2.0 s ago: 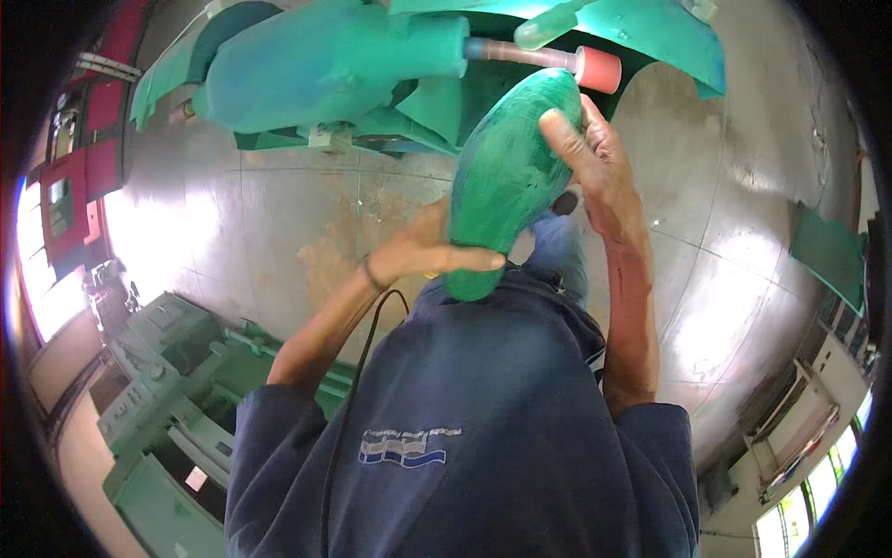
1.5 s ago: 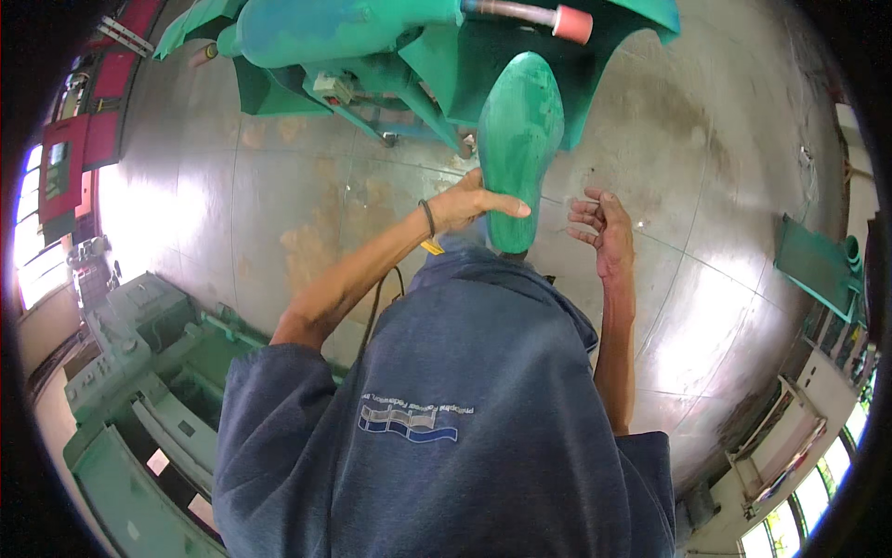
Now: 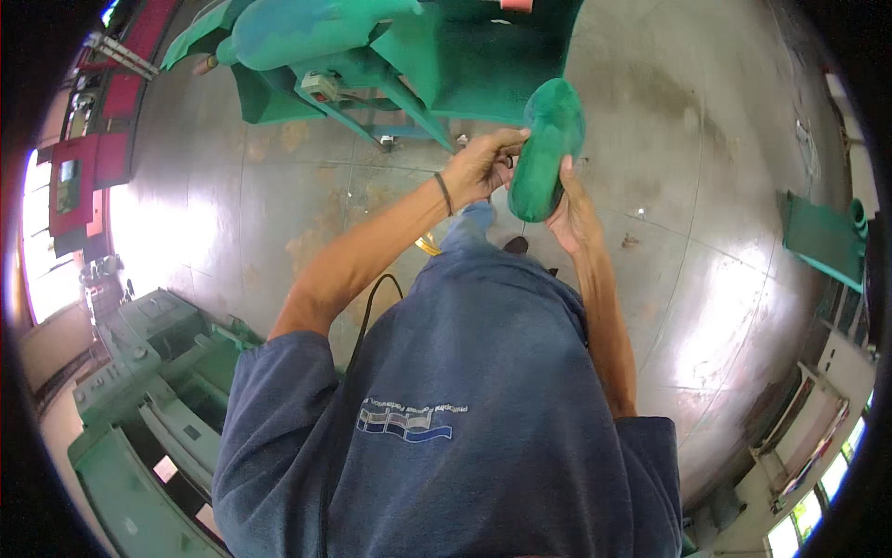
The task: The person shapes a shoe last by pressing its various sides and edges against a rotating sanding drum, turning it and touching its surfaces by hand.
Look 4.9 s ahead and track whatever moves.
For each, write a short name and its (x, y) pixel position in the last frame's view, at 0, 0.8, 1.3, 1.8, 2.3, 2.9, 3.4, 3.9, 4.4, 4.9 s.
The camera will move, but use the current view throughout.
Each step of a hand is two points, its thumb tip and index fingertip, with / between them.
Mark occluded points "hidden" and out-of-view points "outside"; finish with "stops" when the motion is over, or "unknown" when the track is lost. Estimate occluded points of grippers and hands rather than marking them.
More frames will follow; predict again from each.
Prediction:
green shoe last: (546, 151) (543, 148) (532, 147) (536, 153) (529, 152) (536, 113) (556, 76) (558, 84) stops
left hand: (528, 136)/(540, 153) (512, 134)/(533, 137) (403, 212)/(399, 202) (411, 269)/(409, 259) (421, 160)/(426, 150) (515, 58)/(536, 61) (505, 43)/(531, 42) (503, 47)/(525, 49) (500, 50)/(518, 51) (508, 46)/(520, 46)
right hand: (571, 155)/(532, 155) (508, 202)/(533, 178) (505, 197)/(525, 180) (505, 211)/(531, 188) (503, 205)/(530, 189) (546, 99)/(549, 112) (585, 24)/(548, 43) (606, 46)/(560, 53) (600, 51)/(559, 56) (598, 51)/(548, 54)

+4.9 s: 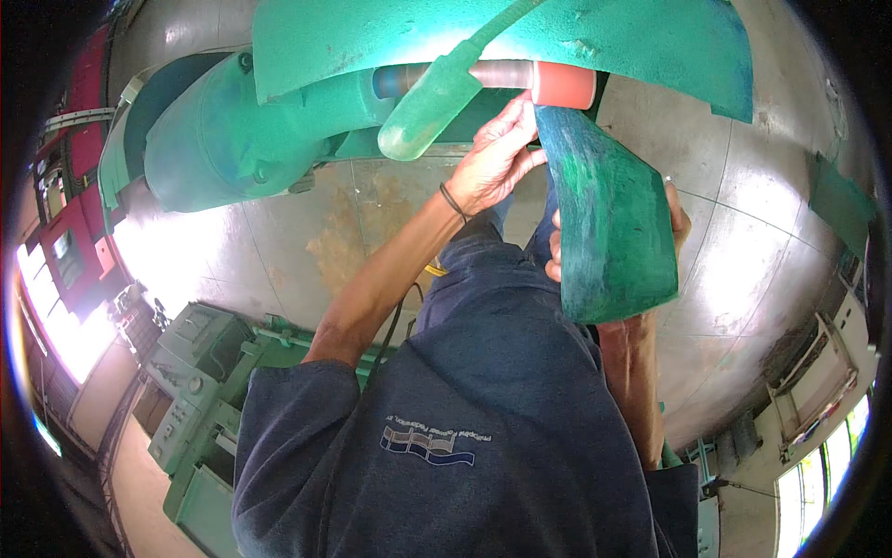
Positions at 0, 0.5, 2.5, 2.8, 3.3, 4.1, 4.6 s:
green shoe last: (609, 219) (612, 248) (602, 224) (598, 218) (610, 224) (610, 233) (604, 218)
left hand: (532, 113)/(545, 89) (538, 136)/(548, 104) (543, 119)/(532, 97) (539, 113)/(528, 94) (534, 126)/(547, 100) (530, 131)/(541, 98) (522, 107)/(552, 89)
right hand: (673, 194)/(599, 177) (681, 231)/(594, 214) (621, 218)/(529, 199) (619, 213)/(534, 194) (663, 211)/(571, 197) (681, 228)/(594, 216) (674, 205)/(624, 182)

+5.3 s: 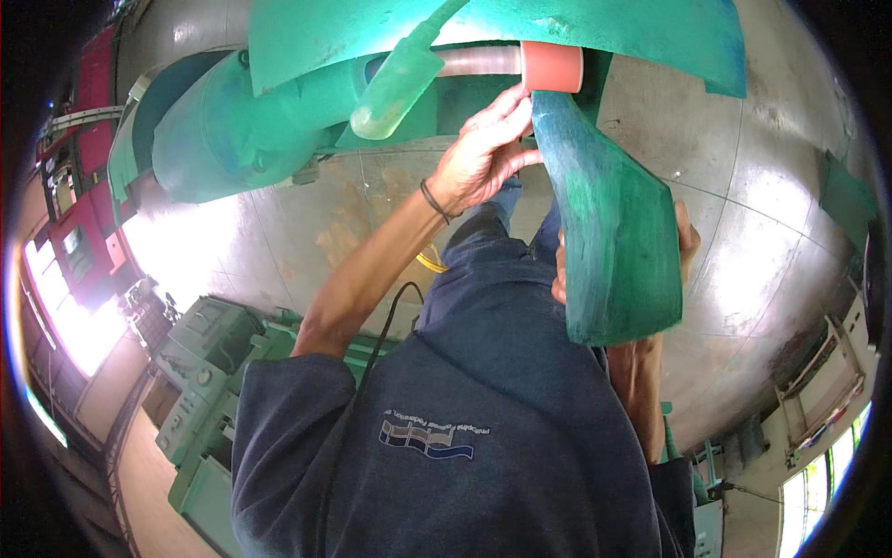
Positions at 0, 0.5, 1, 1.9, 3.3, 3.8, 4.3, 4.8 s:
green shoe last: (610, 223) (599, 203) (589, 213) (568, 218) (550, 256) (552, 226) (562, 217) (577, 235)
left hand: (525, 110)/(546, 82) (516, 87)/(550, 76) (514, 98)/(551, 81) (513, 101)/(557, 93) (532, 204)/(547, 184) (515, 95)/(537, 103) (481, 93)/(505, 82) (499, 101)/(543, 99)
right hand: (670, 233)/(618, 221) (664, 183)/(602, 178) (658, 192)/(593, 189) (611, 220)/(572, 199) (564, 290)/(569, 233) (596, 211)/(527, 226) (595, 144)/(524, 188) (627, 191)/(542, 213)

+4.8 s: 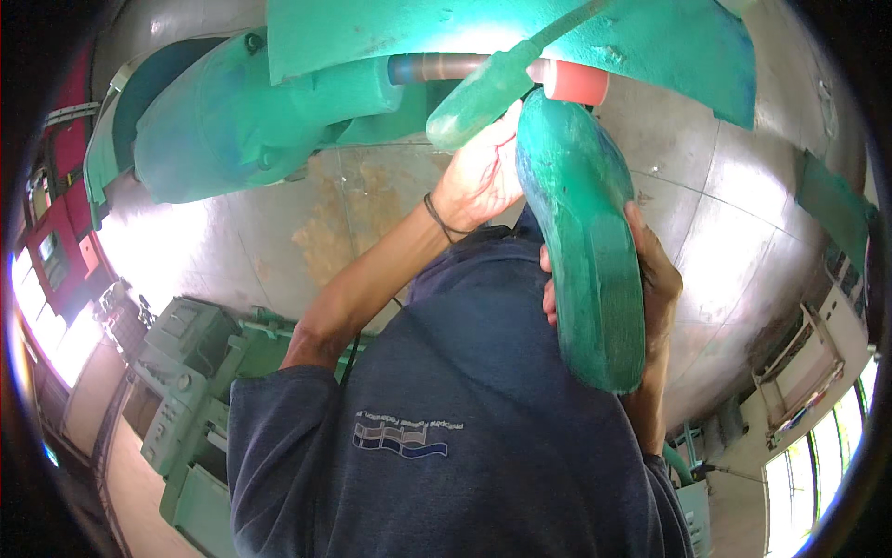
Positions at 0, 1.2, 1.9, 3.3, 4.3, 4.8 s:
green shoe last: (585, 237) (582, 217) (582, 235) (574, 252) (623, 252) (636, 238)
left hand: (509, 102)/(552, 103) (504, 94)/(541, 91) (514, 104)/(555, 104) (496, 115)/(577, 133) (531, 126)/(558, 107) (536, 110)/(563, 96)
right hand: (639, 201)/(558, 217) (625, 173)/(563, 203) (614, 201)/(577, 200) (624, 250)/(552, 248) (695, 270)/(638, 237) (708, 242)/(646, 219)

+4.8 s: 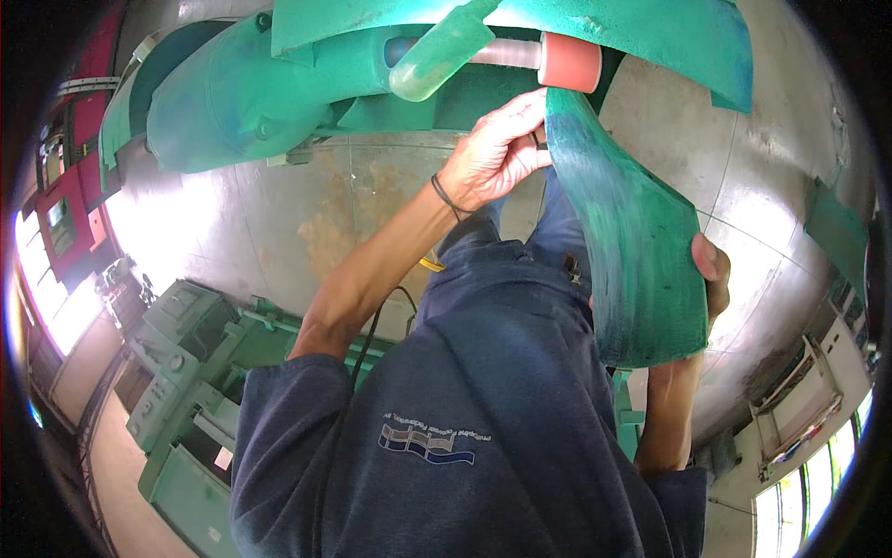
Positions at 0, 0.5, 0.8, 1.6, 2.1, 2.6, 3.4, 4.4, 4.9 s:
green shoe last: (631, 237) (627, 232) (624, 222) (613, 229) (609, 228) (613, 235) (621, 230) (606, 239) (613, 237)
left hand: (534, 103)/(563, 93) (535, 96)/(558, 91) (537, 93)/(557, 91) (536, 89)/(550, 94) (528, 95)/(544, 98) (528, 99)/(545, 103) (530, 99)/(556, 93) stops
right hand: (707, 242)/(643, 219) (705, 225)/(615, 208) (702, 228)/(600, 207) (692, 236)/(587, 206) (687, 238)/(576, 206) (693, 250)/(581, 217) (703, 226)/(629, 211) (683, 243)/(615, 214) (700, 249)/(588, 218)

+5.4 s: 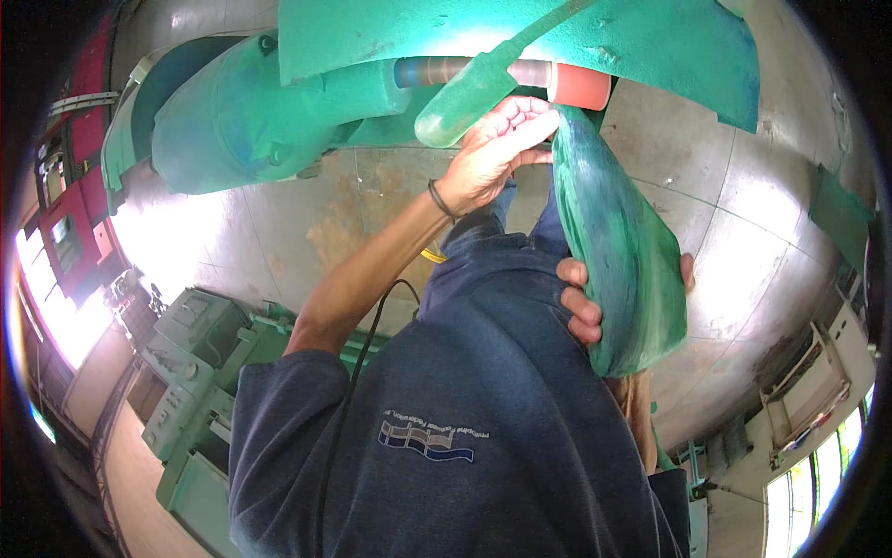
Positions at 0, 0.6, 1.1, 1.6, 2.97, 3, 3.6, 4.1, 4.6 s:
green shoe last: (617, 241) (622, 235) (599, 281) (578, 235) (556, 250) (555, 251) (543, 253) (582, 332) (571, 276)
left hand: (542, 121)/(555, 113) (548, 110)/(556, 110) (548, 161)/(586, 162) (534, 197)/(589, 206) (455, 219)/(556, 226) (458, 223)/(556, 223) (582, 290)/(514, 208) (586, 371)/(625, 338) (540, 204)/(562, 212)
right hand: (697, 263)/(585, 237) (691, 241)/(588, 215) (673, 309)/(572, 286) (566, 229)/(538, 222) (562, 242)/(532, 234) (563, 241)/(532, 235) (590, 243)/(561, 227) (533, 353)/(580, 268) (518, 313)/(601, 287)

